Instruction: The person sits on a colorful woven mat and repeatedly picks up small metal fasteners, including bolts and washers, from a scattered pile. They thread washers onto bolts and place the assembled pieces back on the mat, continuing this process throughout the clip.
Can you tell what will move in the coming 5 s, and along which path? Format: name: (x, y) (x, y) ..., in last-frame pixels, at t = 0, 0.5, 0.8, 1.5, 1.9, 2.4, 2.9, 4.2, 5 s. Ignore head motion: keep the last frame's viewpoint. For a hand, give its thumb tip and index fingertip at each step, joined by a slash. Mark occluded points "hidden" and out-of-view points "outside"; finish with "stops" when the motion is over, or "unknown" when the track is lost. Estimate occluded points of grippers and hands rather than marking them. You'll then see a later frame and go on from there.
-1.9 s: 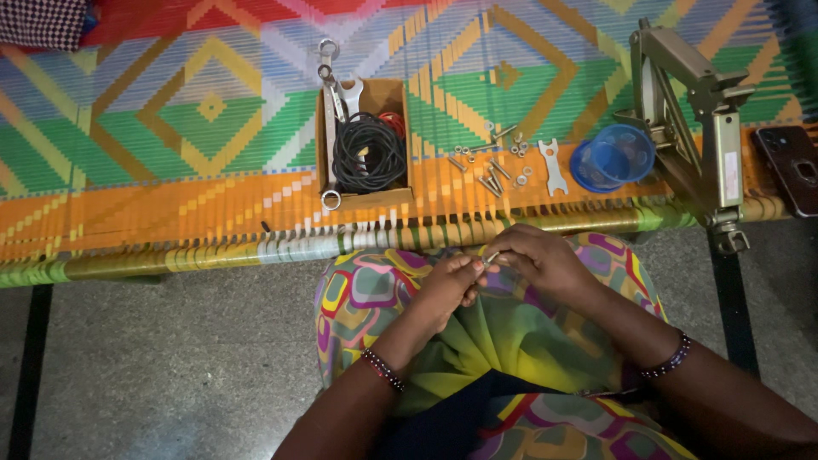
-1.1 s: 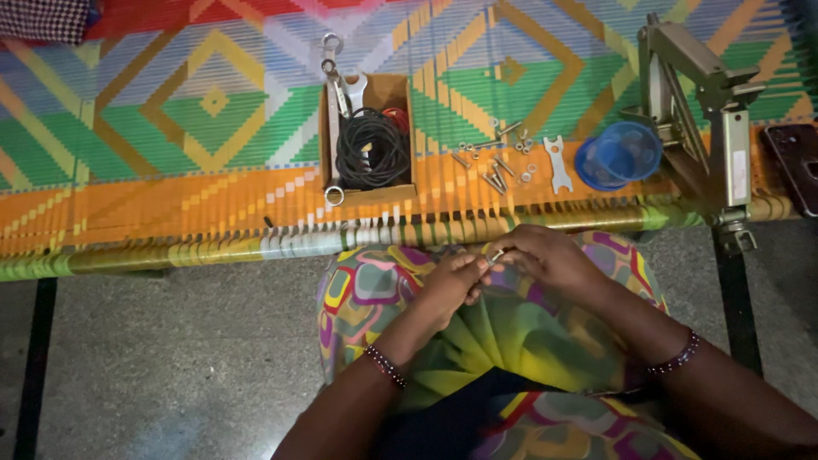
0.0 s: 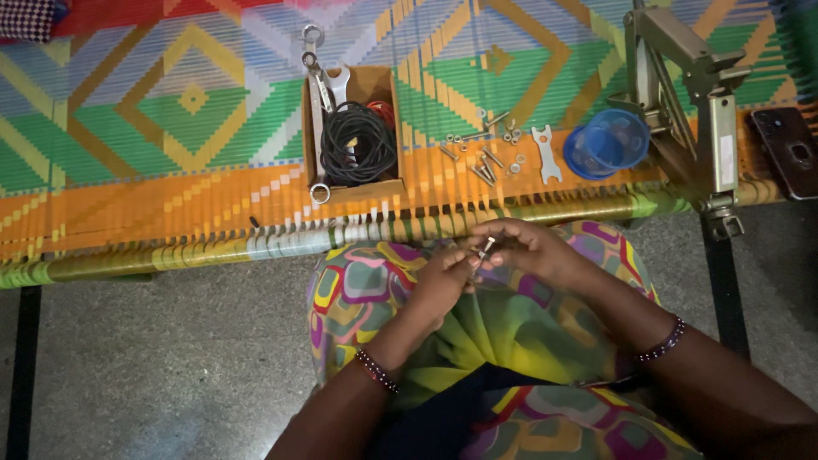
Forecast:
left hand: (474, 261)/(479, 251) (478, 260)/(489, 261) (477, 259)/(489, 263) (477, 262)/(489, 265) (474, 261)/(486, 265) stops
right hand: (494, 257)/(475, 232) (495, 253)/(478, 231) (495, 252)/(478, 232) (494, 248)/(478, 232) (497, 241)/(482, 227) (499, 247)/(485, 241) (496, 255)/(483, 248) (492, 252)/(481, 247) (486, 260)/(480, 255)

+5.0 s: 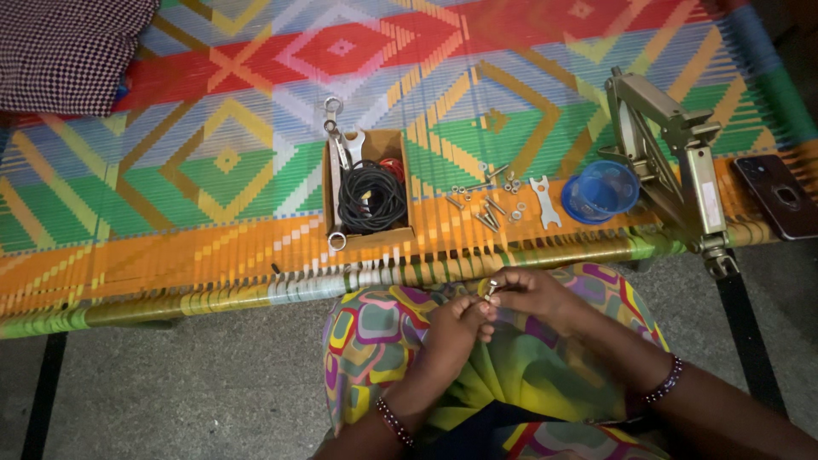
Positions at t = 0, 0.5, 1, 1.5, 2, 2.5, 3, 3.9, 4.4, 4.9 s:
steel bolt with nut: (489, 293) (491, 294) (494, 297) (493, 297) (492, 301) (492, 303) (494, 306) (498, 304) (497, 315) (501, 316)
left hand: (485, 305)/(492, 311) (488, 307)/(495, 311) (492, 309)/(501, 319) (491, 310)/(501, 319) (489, 305)/(497, 308) (488, 305)/(500, 311) (490, 308)/(503, 317) (490, 305)/(506, 319) (493, 307)/(508, 321) (497, 318)/(511, 331)
right hand: (494, 301)/(488, 296) (503, 286)/(490, 269) (501, 288)/(488, 274) (501, 290)/(486, 276) (500, 290)/(487, 275) (501, 293)/(485, 276) (505, 298)/(490, 284) (507, 301)/(497, 288) (511, 304)/(496, 295) (511, 314)/(497, 303)

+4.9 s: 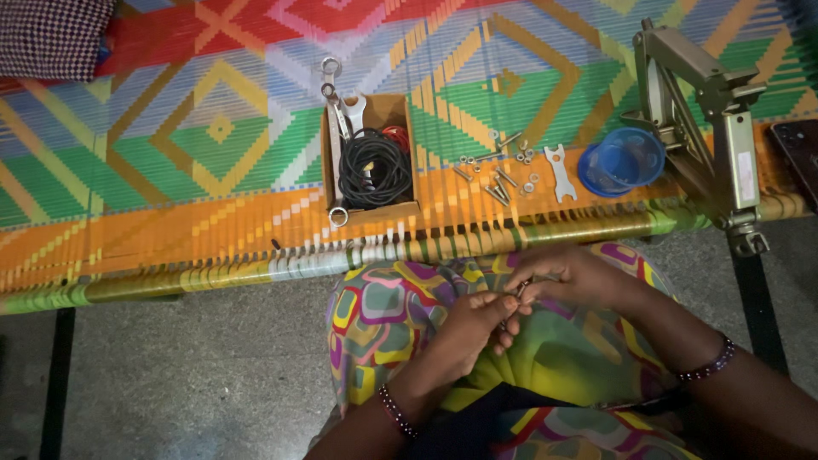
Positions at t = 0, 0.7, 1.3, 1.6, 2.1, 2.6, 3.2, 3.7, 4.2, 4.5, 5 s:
steel bolt with nut: (515, 299) (513, 293) (513, 283) (507, 285) (501, 285) (500, 276) (504, 280) (506, 287) (513, 281) (515, 282) (504, 281)
left hand: (511, 301)/(525, 315) (510, 295)/(522, 309) (506, 296)/(519, 296) (497, 294)/(501, 296) (490, 293)/(493, 286) (482, 287)/(486, 279) (498, 288)/(494, 281) (498, 285)/(513, 292) (501, 291)/(511, 305) (502, 292)/(509, 309) (495, 290)/(499, 289)
right hand: (526, 298)/(511, 285) (525, 286)/(515, 282) (526, 283)/(515, 271) (514, 285)/(520, 277) (504, 268)/(508, 276) (516, 280)/(510, 263) (508, 270)/(513, 273) (520, 278)/(509, 269) (522, 285)/(513, 276) (522, 288)/(506, 279) (504, 287)/(500, 280)

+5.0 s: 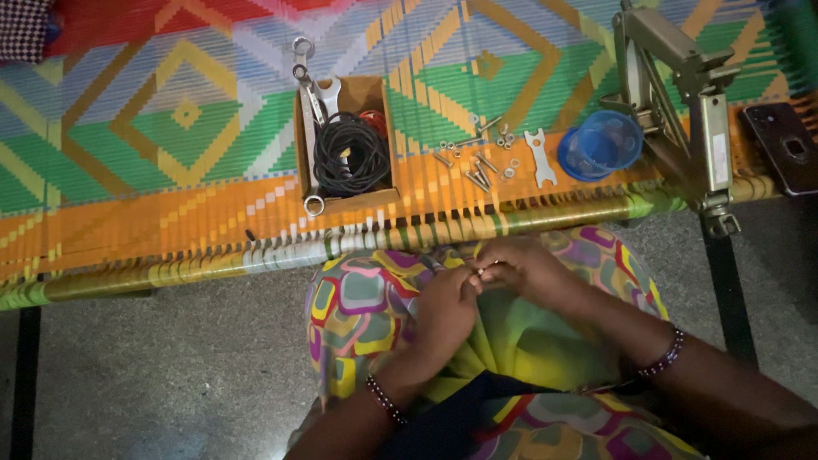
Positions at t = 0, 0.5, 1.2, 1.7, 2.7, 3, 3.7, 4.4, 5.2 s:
left hand: (472, 279)/(476, 278) (465, 268)/(471, 271) (477, 275)/(483, 297) (460, 273)/(463, 261) (467, 274)/(466, 283) (467, 270)/(474, 288) (467, 268)/(475, 284) (467, 271)/(478, 291) (471, 272)/(485, 281)
right hand: (481, 275)/(477, 269) (490, 264)/(474, 233) (496, 265)/(489, 254) (487, 258)/(484, 251) (486, 263)/(481, 263) (482, 260)/(478, 264) (497, 245)/(474, 236) (491, 258)/(487, 252) (488, 266)/(471, 242)

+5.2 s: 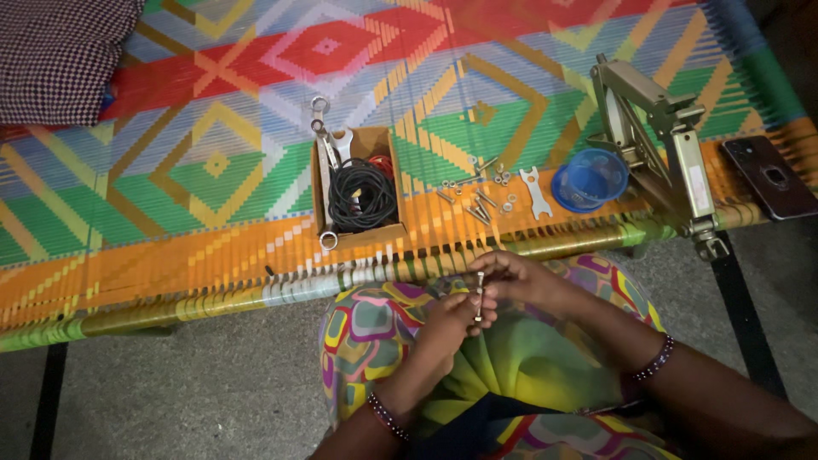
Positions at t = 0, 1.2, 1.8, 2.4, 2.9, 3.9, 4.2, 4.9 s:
left hand: (475, 297)/(489, 306) (482, 296)/(474, 298) (472, 300)/(478, 282) (479, 304)/(480, 281) (464, 287)/(475, 289) (473, 304)/(485, 310) (472, 302)/(485, 305) (482, 308)/(493, 314)
right hand: (490, 290)/(474, 268) (482, 279)/(472, 281) (486, 283)/(476, 288) (485, 286)/(479, 281) (498, 271)/(481, 258) (486, 286)/(485, 281) (487, 292)/(489, 289) (490, 276)/(497, 269)

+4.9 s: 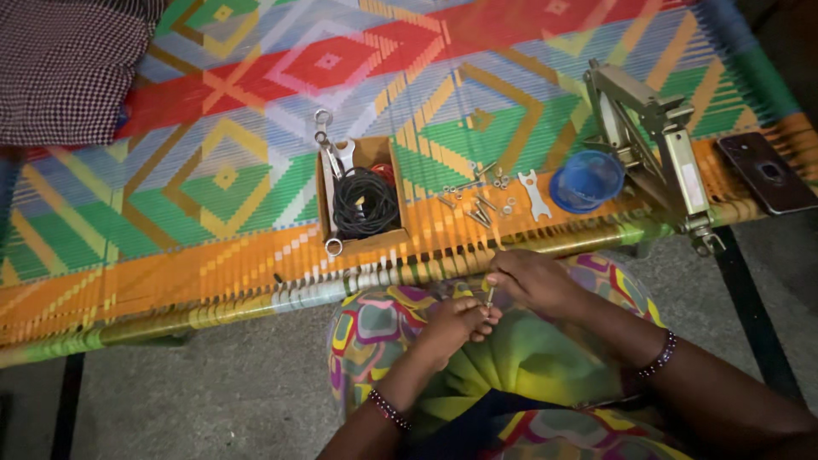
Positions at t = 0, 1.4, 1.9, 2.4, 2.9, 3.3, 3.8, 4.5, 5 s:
steel bolt with nut: (489, 298) (507, 274) (573, 219) hidden hidden hidden hidden hidden hidden
flat silver double-ended spanner: (534, 195) (534, 195) (534, 195) (534, 195) (515, 194) (515, 199) (508, 187) (440, 229) hidden
left hand: (485, 309)/(496, 316) (465, 293)/(462, 276) unknown
right hand: (490, 278)/(497, 271) (505, 250)/(498, 252) (571, 192)/(565, 202) (559, 187)/(554, 171) (522, 201)/(528, 201) (523, 208)/(535, 200) (516, 211)/(525, 201) (473, 223)/(469, 217) (519, 205)/(523, 192)

